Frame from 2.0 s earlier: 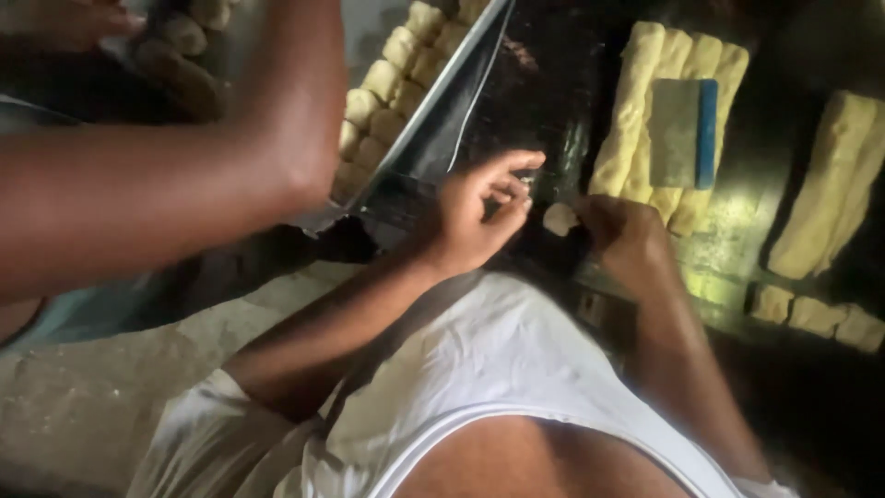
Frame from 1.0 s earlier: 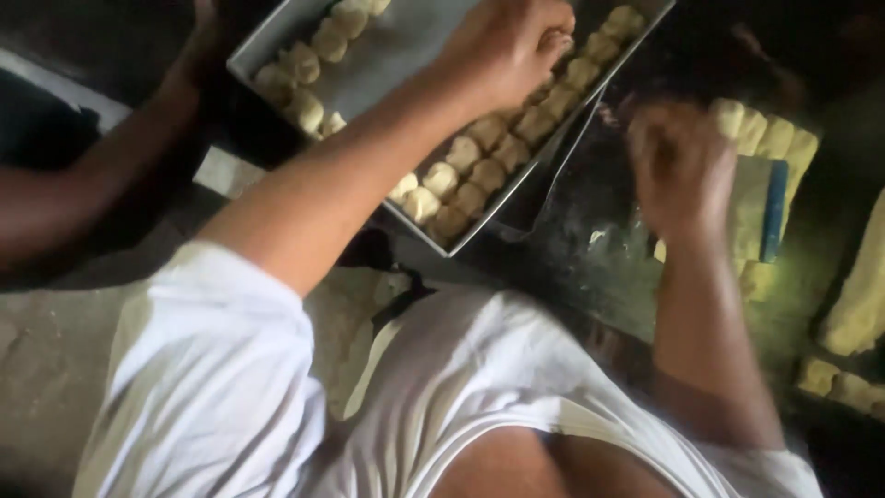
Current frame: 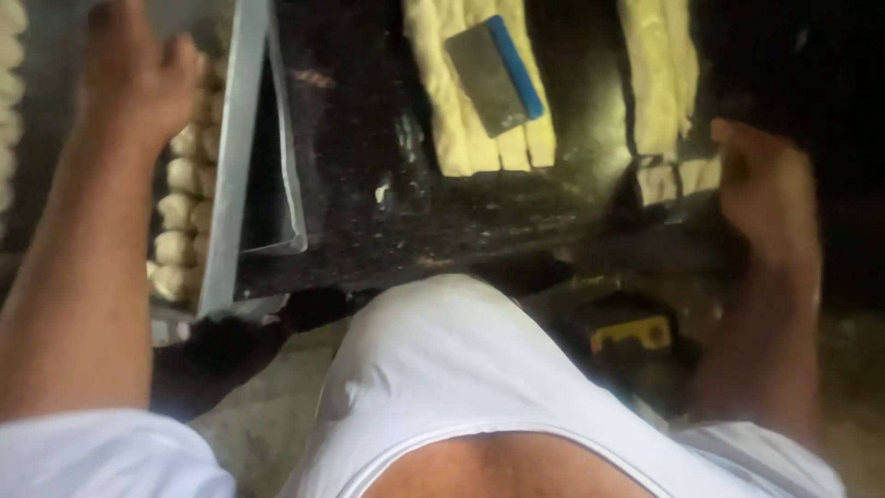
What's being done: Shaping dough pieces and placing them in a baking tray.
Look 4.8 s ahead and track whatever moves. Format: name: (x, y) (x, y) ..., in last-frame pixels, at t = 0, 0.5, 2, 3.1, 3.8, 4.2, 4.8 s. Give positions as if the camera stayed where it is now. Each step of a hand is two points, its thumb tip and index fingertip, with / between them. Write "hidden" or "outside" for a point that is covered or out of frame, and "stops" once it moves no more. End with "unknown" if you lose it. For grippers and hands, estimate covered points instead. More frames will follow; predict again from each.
small dough piece: (657, 181) (541, 221) (446, 215) (442, 217) (451, 231) (462, 225) (208, 36)
left hand: (177, 42)/outside (539, 238)/(533, 200) (464, 222)/(480, 216) (466, 224)/(477, 191) (433, 217)/(397, 155) (251, 213)/(221, 176) (228, 15)/(212, 6)
right hand: (733, 148)/(721, 132) (549, 237)/(548, 221) (478, 234)/(466, 211) (482, 250)/(475, 224) (475, 216)/(477, 212) (490, 222)/(491, 195) (315, 28)/(321, 36)

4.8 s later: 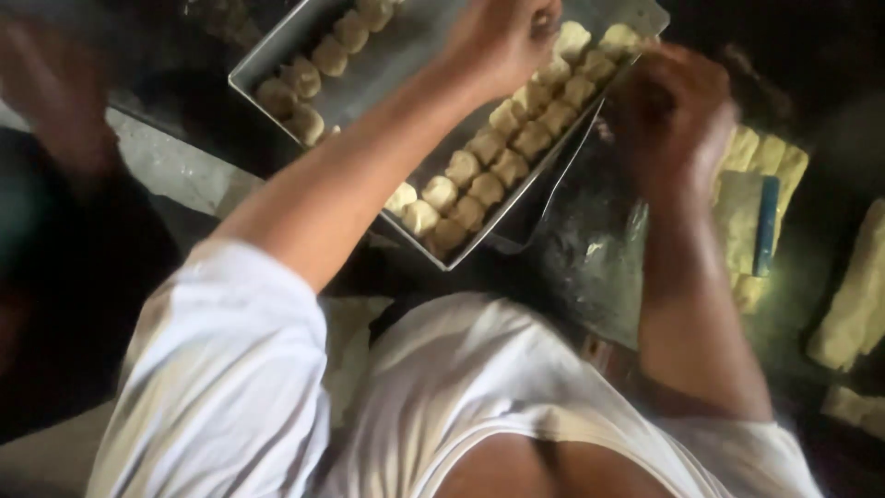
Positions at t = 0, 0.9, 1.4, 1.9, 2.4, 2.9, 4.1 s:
small dough piece: (568, 40) (520, 37) (535, 17) stops
small dough piece: (846, 405) (846, 405) (793, 379) (757, 334) (764, 339) (724, 328) (604, 251)
tiny dough scrap: hidden hidden hidden hidden hidden (541, 265) (589, 225)
left hand: (557, 27)/(550, 13) (523, 13)/(516, 18) (670, 267)/(696, 235) (653, 307)/(665, 305) (671, 326)/(661, 320) (559, 272)/(540, 270) (584, 273)/(584, 239)
right hand: (628, 81)/(631, 91) (717, 341)/(717, 319) (755, 391)/(769, 371) (657, 354)/(708, 329) (690, 312)/(692, 288) (695, 330)/(673, 309) (609, 263)/(611, 220)

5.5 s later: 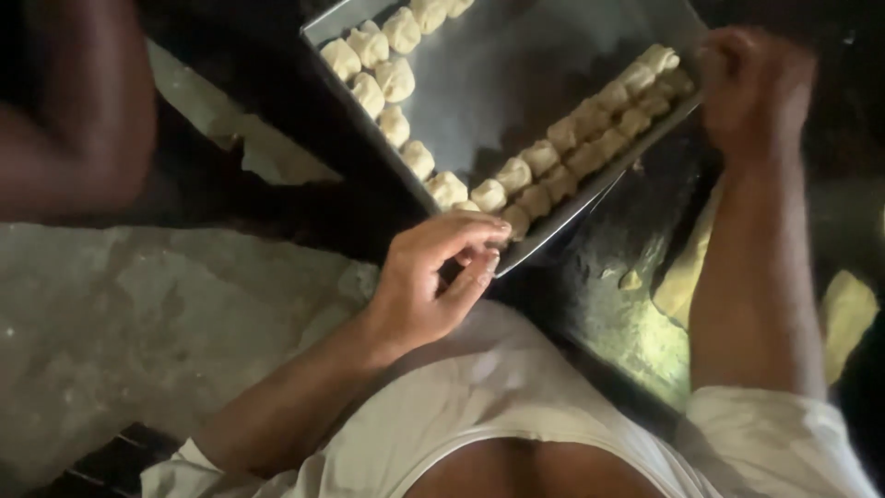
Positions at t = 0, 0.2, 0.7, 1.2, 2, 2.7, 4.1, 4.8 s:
small dough piece: hidden hidden hidden hidden (804, 486) (718, 399) (669, 359) (700, 372)
left hand: (497, 254)/(505, 231) (501, 258)/(509, 235) (493, 262)/(499, 241) (508, 250)/(516, 223) (737, 412)/(766, 402) (687, 376)/(691, 382) (629, 363)/(639, 312) (654, 349)/(655, 336)
right hand: (720, 60)/(706, 50) (662, 64)/(683, 67) (656, 75)/(666, 51) (793, 93)/(787, 93) outside (662, 412)/(712, 399) (652, 334)/(657, 321) (660, 398)/(672, 399)

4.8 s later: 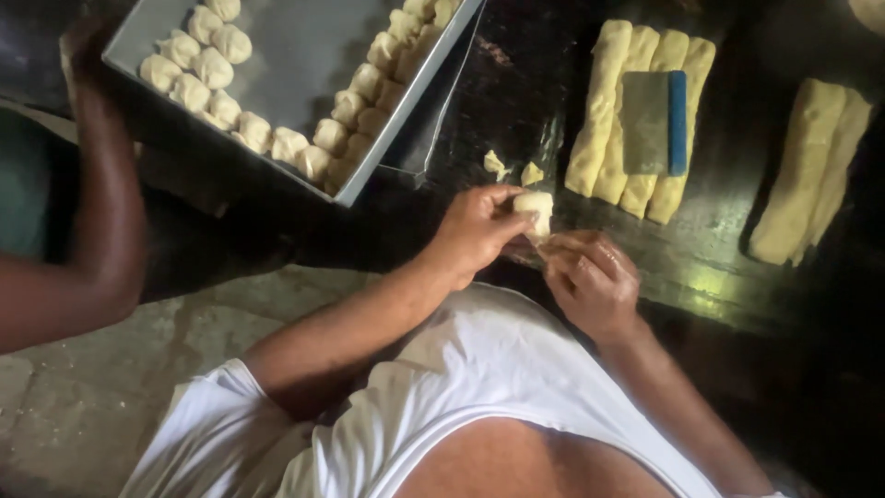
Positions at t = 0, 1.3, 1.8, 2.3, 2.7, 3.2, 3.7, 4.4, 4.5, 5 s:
small dough piece: (534, 212) (423, 178) (342, 110) (335, 121) (318, 120) (303, 118) stops
blue-handled dough scraper: (654, 123) (654, 123) (654, 123) (654, 123) (654, 123) (644, 134) (628, 81) stops
long dough strip: (684, 130) (684, 130) (684, 130) (684, 130) (684, 130) (684, 130) (658, 147) (738, 280) (738, 291) (752, 291)
left hand: (535, 216)/(541, 204) (268, 145)/(251, 116) (307, 107)/(321, 106) (335, 109)/(346, 107) (315, 100)/(325, 99) (441, 191)/(446, 171) (515, 249)/(521, 226) (659, 265)/(655, 264) (663, 264)/(653, 265) (668, 264)/(661, 265)
right hand: (549, 260)/(551, 255) (450, 159)/(449, 129) (436, 76)/(444, 35) (622, 191)/(614, 186) (642, 176)/(639, 170) (630, 107)/(655, 67) (673, 81)/(690, 42) (848, 318)/(847, 320) (840, 336)/(856, 320) (768, 320)/(772, 311)

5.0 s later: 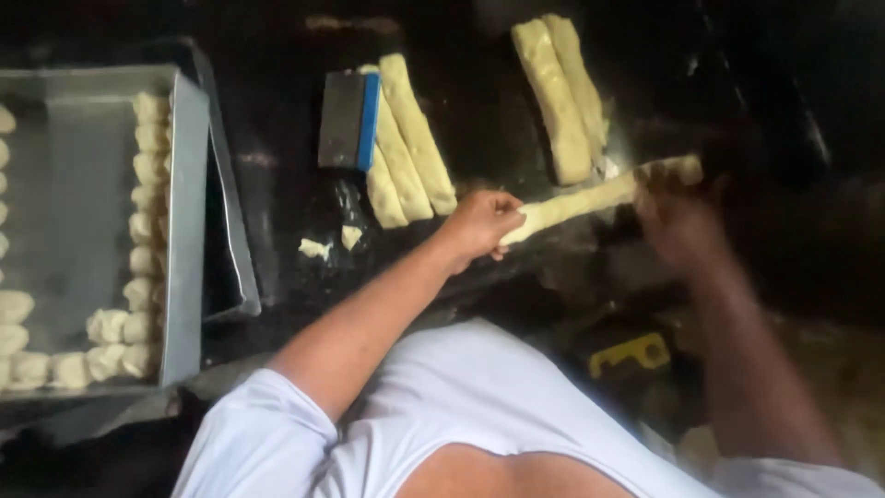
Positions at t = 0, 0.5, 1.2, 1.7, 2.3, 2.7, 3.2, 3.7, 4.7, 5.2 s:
blue-handled dough scraper: (348, 122) (348, 122) (348, 122) (348, 122) (348, 122) (362, 124) (422, 207) (537, 211) (712, 129) (334, 110)
long dough strip: (597, 196) (581, 202) (559, 197) (552, 204) (515, 230) (507, 226) (507, 226) (507, 226) hidden hidden
left hand: (519, 222)/(520, 223) (504, 219)/(508, 215) (494, 220)/(490, 212) (482, 226)/(474, 215) (425, 247)/(424, 238) (428, 282)/(424, 255) (413, 277)/(406, 258) (399, 269)/(394, 257) (416, 260)/(410, 248) (366, 279)/(360, 266)
right hand: (638, 202)/(640, 189) (590, 218)/(594, 183) (530, 238)/(530, 197) (502, 257)/(500, 217) (432, 310)/(434, 257) (407, 113)/(415, 60) (481, 173)/(497, 103) (548, 189)/(552, 171) (736, 133)/(745, 121) (433, 181)/(446, 183)

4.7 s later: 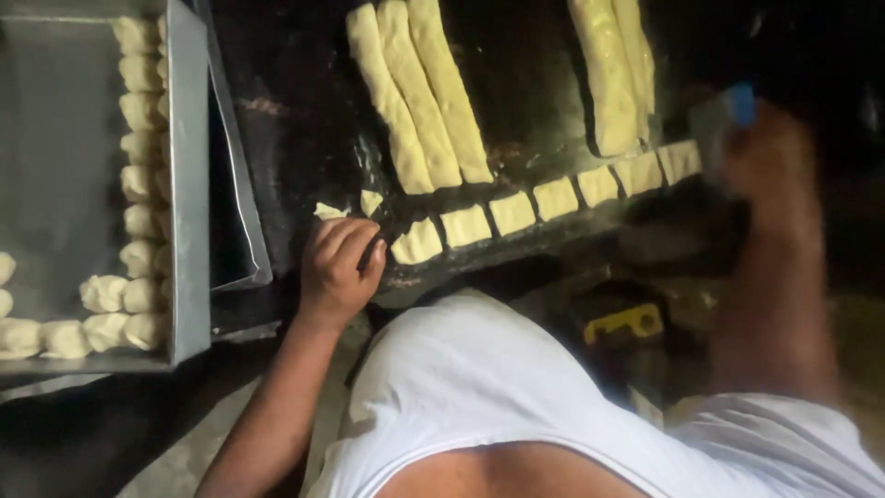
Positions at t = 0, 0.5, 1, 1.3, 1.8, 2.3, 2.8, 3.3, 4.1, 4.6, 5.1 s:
blue-handled dough scraper: (722, 127) (279, 83) stops
small dough piece: (416, 242) (416, 242) (321, 226) (303, 229) (353, 235) (352, 246) (390, 240) (357, 238) (342, 239) (383, 229) (300, 218)
tiny dough scrap: (371, 202) (371, 202) (371, 202) (343, 195) hidden hidden hidden hidden hidden hidden hidden
left hand: (381, 244)/(375, 230) (323, 261)/(318, 248) (311, 264)/(312, 246) (277, 258)/(292, 238) (348, 265)/(348, 249) (320, 252)/(326, 239) (359, 280)/(340, 267) (345, 256)/(357, 242) (321, 262)/(327, 243) (223, 314)/(188, 269) (8, 387)/outside
right hand: (749, 131)/(761, 119) (408, 158)/(422, 161) (312, 237)/(314, 208) (356, 206)/(343, 190) (347, 221)/(354, 195) (375, 267)/(360, 254) (387, 249)/(380, 233) (379, 267)/(367, 261) (344, 267)/(339, 266) (380, 223)/(378, 212) (273, 224)/(274, 204)

